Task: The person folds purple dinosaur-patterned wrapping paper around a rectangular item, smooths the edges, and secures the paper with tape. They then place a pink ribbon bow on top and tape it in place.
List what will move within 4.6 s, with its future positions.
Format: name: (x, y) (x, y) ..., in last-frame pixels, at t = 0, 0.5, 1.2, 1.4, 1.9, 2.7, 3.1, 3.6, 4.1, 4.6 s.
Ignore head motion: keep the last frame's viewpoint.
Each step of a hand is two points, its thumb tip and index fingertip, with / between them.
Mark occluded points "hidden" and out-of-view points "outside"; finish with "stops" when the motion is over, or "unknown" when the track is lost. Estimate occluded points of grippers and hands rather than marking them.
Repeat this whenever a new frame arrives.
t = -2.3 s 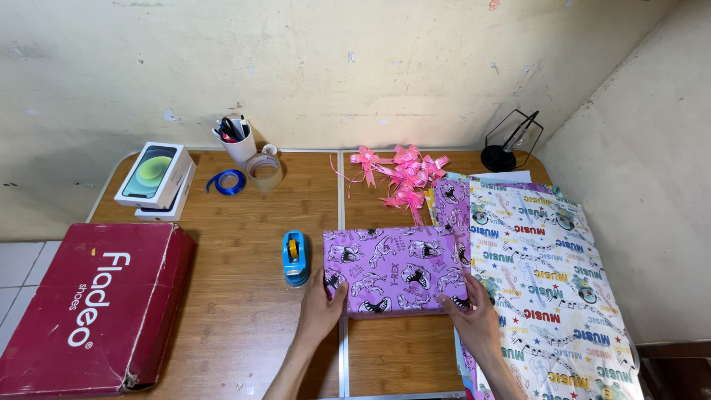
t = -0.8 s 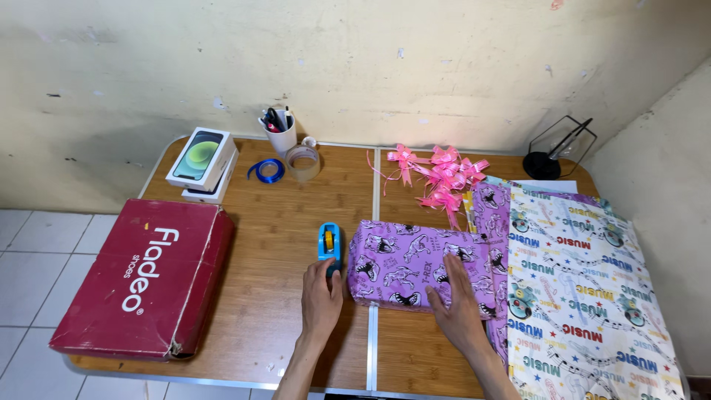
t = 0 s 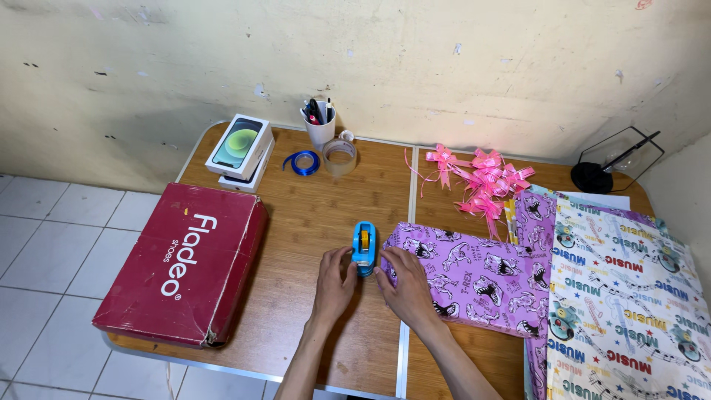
blue tape dispenser: (364, 248) (363, 247) (356, 246) (340, 248) stops
left hand: (353, 265)/(348, 247) (354, 253)/(354, 235) (348, 238)/(352, 225) (334, 238)/(339, 226) (332, 240)/(335, 226) (334, 239)/(335, 225) (334, 241)/(336, 226) (347, 269)/(340, 229) (342, 272)/(340, 227) (342, 275)/(340, 228)
right hand: (376, 272)/(383, 252) (368, 260)/(377, 250) (367, 266)/(368, 254) (349, 270)/(350, 258) (346, 254)/(340, 255) (346, 270)/(343, 276) (345, 275)/(342, 283) (344, 279)/(341, 283) stops

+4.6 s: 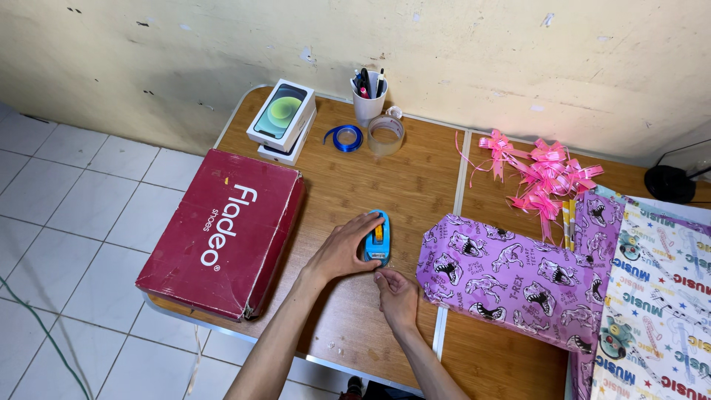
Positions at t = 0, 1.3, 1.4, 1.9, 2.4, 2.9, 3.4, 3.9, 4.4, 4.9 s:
box wrapped in purple dinosaur paper: (507, 282) (518, 286) (514, 283) (508, 280) (537, 271) (585, 371) (579, 396) outside outside (586, 399)
strip of clear tape: (379, 268) (516, 276) (516, 276) (521, 278) (609, 283) (640, 341) (617, 376) (624, 394) (619, 389) (620, 380)
left hand: (378, 268)/(380, 219) (441, 269)/(436, 250) (444, 270)/(437, 250) (460, 266)/(444, 244) (559, 285)/(554, 235) outside/(620, 378) outside/(599, 384) outside/(595, 393) outside outside/(597, 381)
right hand: (376, 275)/(376, 273) (506, 294)/(522, 271) (508, 294)/(520, 270) (512, 298)/(525, 275) (634, 307)/(626, 287) (662, 356)/(640, 343) (647, 399)/(620, 365) outside/(621, 384) outside outside/(636, 391)

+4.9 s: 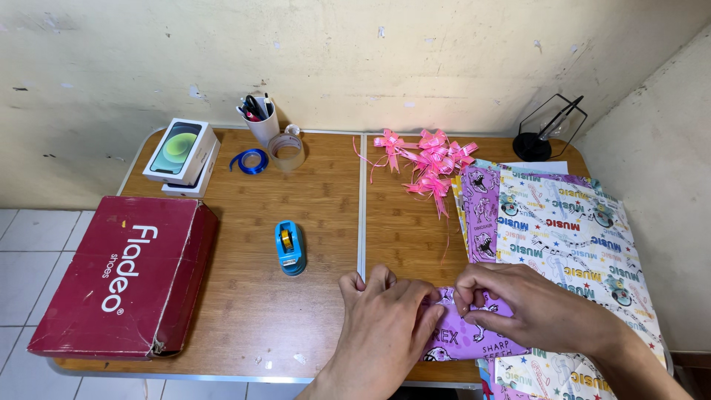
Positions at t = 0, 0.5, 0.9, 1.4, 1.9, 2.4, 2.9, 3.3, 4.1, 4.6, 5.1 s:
left hand: (441, 310)/(429, 300) (439, 303)/(424, 303) (434, 304)/(419, 303) (431, 302)/(417, 303) (430, 303)/(417, 304) (432, 306)/(421, 303) (434, 306)/(417, 304) (435, 311)/(414, 313) (420, 322)/(416, 312) (426, 305)/(395, 292) (424, 309)/(415, 284)
right hand: (467, 321)/(463, 300) (468, 321)/(468, 300) (464, 319)/(456, 278) (461, 304)/(457, 287) (464, 305)/(458, 299) (456, 305)/(452, 287) (455, 306)/(460, 311) (454, 311)/(469, 310) (453, 309)/(474, 308) (457, 308)/(494, 322) (442, 298)/(483, 285)

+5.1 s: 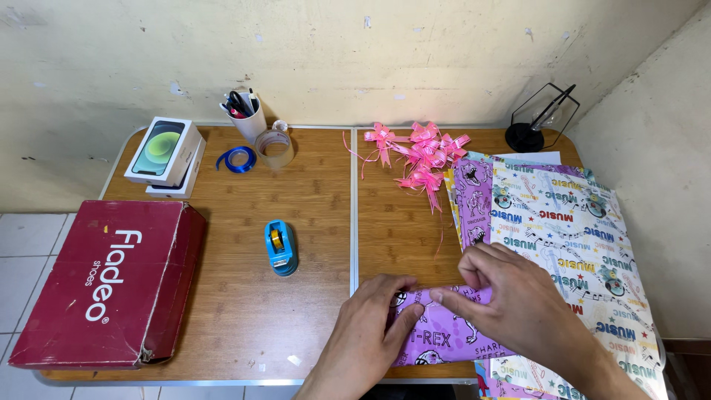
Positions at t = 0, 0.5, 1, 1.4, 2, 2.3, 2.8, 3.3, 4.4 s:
box wrapped in purple dinosaur paper: (441, 328) (441, 321) (442, 322) (437, 322) (439, 316) (441, 318) (441, 315) (443, 312) (398, 278)
left hand: (417, 310)/(408, 283) (420, 295)/(403, 252) (420, 287)/(402, 241) (408, 290)/(389, 241) (407, 284)/(390, 237) (409, 286)/(392, 238) (411, 284)/(393, 238) (357, 289)/(362, 277) (370, 303)/(349, 273)
right hand: (436, 298)/(478, 283) (427, 295)/(457, 268) (443, 297)/(464, 280) (420, 302)/(453, 281) (441, 295)/(463, 270) (423, 298)/(439, 263) (456, 296)/(477, 275) (528, 286)/(508, 278) (444, 308)/(439, 275)

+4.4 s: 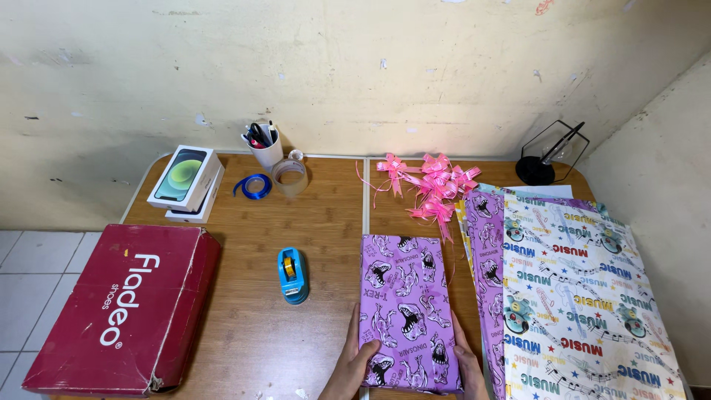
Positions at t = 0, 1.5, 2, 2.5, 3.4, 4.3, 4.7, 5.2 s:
box wrapped in purple dinosaur paper: (408, 311) (407, 306) (425, 255) (429, 264) (404, 324) (407, 296) (407, 300) (407, 302)
left hand: (380, 336)/(359, 304) (386, 296)/(367, 275) (387, 244)/(367, 210) (366, 261)/(366, 237) (386, 289)/(364, 271) (373, 227)/(376, 226) (373, 226)/(368, 219) (376, 315)/(362, 298)
right hand: (455, 344)/(450, 308) (439, 283)/(444, 270) (488, 250)/(489, 223) (524, 271)/(485, 251) (449, 296)/(446, 287) (437, 249)/(446, 236) (438, 247)/(451, 232) (441, 311)/(449, 291)

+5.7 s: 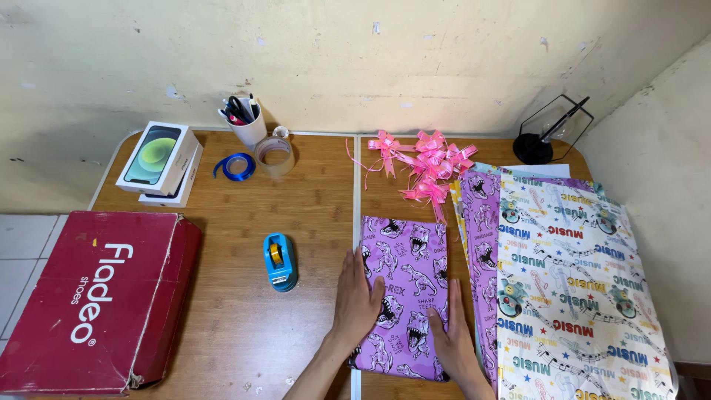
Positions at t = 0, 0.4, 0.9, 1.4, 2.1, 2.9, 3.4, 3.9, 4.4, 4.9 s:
box wrapped in purple dinosaur paper: (403, 296) (408, 299) (408, 300) (408, 299) (418, 284) (451, 286) (449, 286) (448, 289) (408, 286) (391, 284)
left hand: (382, 276)/(356, 247) (387, 277)/(366, 251) (378, 275)/(359, 257) (382, 278)/(365, 259) (414, 287)/(369, 251) (446, 362)/(429, 317) (451, 293)/(419, 254) (449, 284)/(442, 249) (407, 291)/(396, 251) (379, 293)/(345, 253)
right hand: (432, 309)/(454, 278) (407, 313)/(412, 279) (434, 244)/(449, 223) (447, 311)/(453, 298) (450, 303)/(449, 279) (475, 302)/(477, 271) (469, 300)/(476, 264) (463, 303)/(470, 266) (439, 303)/(442, 280) (415, 305)/(435, 280)

